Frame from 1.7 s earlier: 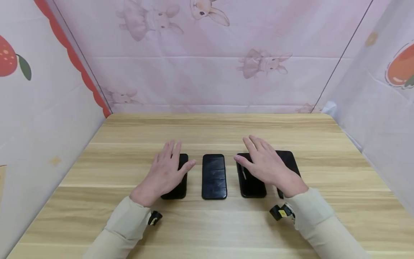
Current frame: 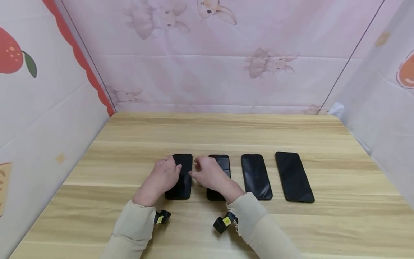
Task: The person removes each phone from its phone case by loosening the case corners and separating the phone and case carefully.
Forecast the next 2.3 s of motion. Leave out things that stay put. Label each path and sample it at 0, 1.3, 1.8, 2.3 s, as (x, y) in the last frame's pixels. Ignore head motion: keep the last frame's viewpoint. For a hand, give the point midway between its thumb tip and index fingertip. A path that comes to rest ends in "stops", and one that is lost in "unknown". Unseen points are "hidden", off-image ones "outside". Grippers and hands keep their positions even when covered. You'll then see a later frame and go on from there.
pink-edged smartphone: (180, 177) (184, 171) (199, 163) (212, 165)
black phone case: (180, 178) (184, 172) (199, 165) (212, 166)
left hand: (174, 164) (181, 157) (196, 149) (211, 148)
right hand: (189, 166) (189, 162) (209, 143) (218, 142)

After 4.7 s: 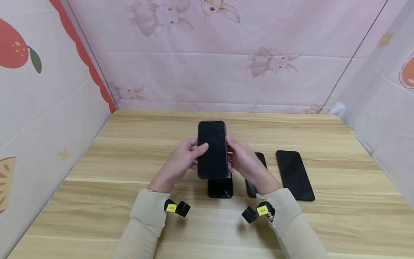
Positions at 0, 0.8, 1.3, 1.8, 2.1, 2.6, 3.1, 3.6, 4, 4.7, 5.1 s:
pink-edged smartphone: (212, 150) (202, 142) (201, 140) (202, 141) (202, 141) (205, 142) (206, 144) (204, 143) (205, 145) (206, 146) (208, 143)
black phone case: (212, 151) (202, 143) (201, 142) (202, 142) (202, 142) (205, 144) (206, 145) (204, 144) (204, 146) (200, 147) (198, 146)
left hand: (207, 143) (195, 136) (194, 137) (195, 138) (195, 137) (196, 138) (199, 140) (197, 141) stops
right hand: (219, 140) (208, 158) (207, 157) (209, 158) (209, 158) (208, 152) (208, 154) (214, 150) (212, 153) (208, 149) (213, 145)

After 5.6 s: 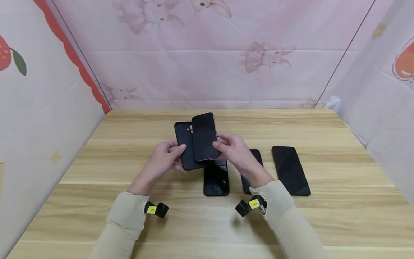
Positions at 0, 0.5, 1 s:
black phone case: (188, 146) (182, 155) (180, 165)
left hand: (184, 146) (174, 155) (173, 163)

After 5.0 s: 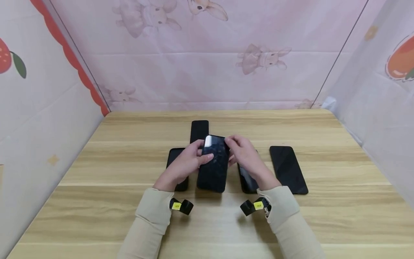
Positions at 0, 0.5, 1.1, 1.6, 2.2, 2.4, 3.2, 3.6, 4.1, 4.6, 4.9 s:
black smartphone: (213, 164) (215, 164) (213, 163) (212, 160) (197, 147) stops
black phone case: (213, 165) (215, 165) (213, 164) (212, 161) (197, 149) stops
left hand: (209, 149) (212, 147) (210, 145) (209, 143) (189, 134) stops
right hand: (220, 141) (224, 137) (226, 133) (226, 133) (205, 163) (204, 168) (204, 169) (204, 168) (205, 168) (203, 161) (203, 161)

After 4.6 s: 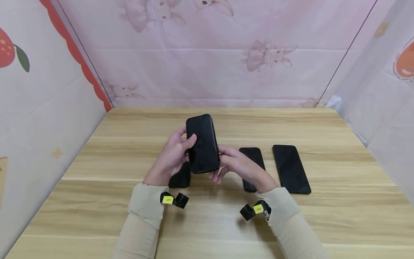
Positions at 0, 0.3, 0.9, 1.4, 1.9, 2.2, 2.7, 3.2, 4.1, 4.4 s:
black smartphone: (202, 143) (204, 144) (208, 148) (207, 149) (211, 150) (213, 152) (217, 152) (223, 140) (228, 132) (227, 133)
black phone case: (202, 145) (205, 145) (207, 150) (208, 151) (209, 153) (208, 156) (206, 157) (206, 162) (209, 168) (208, 169)
left hand: (194, 130) (195, 131) (201, 137) (198, 136) (200, 140) (200, 142) (198, 143) (195, 149) (200, 158) (198, 160)
right hand: (207, 159) (207, 158) (214, 144) (214, 150) (214, 150) (217, 150) (222, 148) (230, 136) (231, 129) (230, 130)

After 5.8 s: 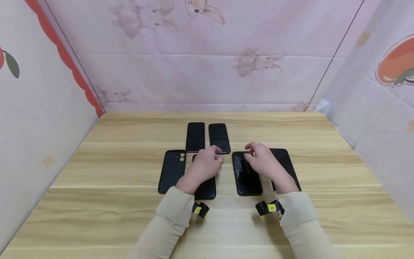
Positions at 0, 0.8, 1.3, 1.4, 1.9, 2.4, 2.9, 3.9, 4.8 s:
silver-edged black smartphone: (246, 173) (246, 173) (249, 173) (249, 173) (241, 169) (238, 168) (236, 167) (231, 164) (232, 163)
black phone case: (246, 175) (246, 175) (249, 174) (249, 174) (241, 170) (238, 170) (236, 168) (231, 165) (232, 165)
left hand: (219, 154) (231, 160) (238, 163) (239, 165) (236, 160) (235, 155) (232, 153) (229, 150) (229, 150)
right hand: (242, 150) (247, 162) (245, 163) (243, 162) (239, 153) (244, 143) (247, 141) (244, 137) (242, 137)

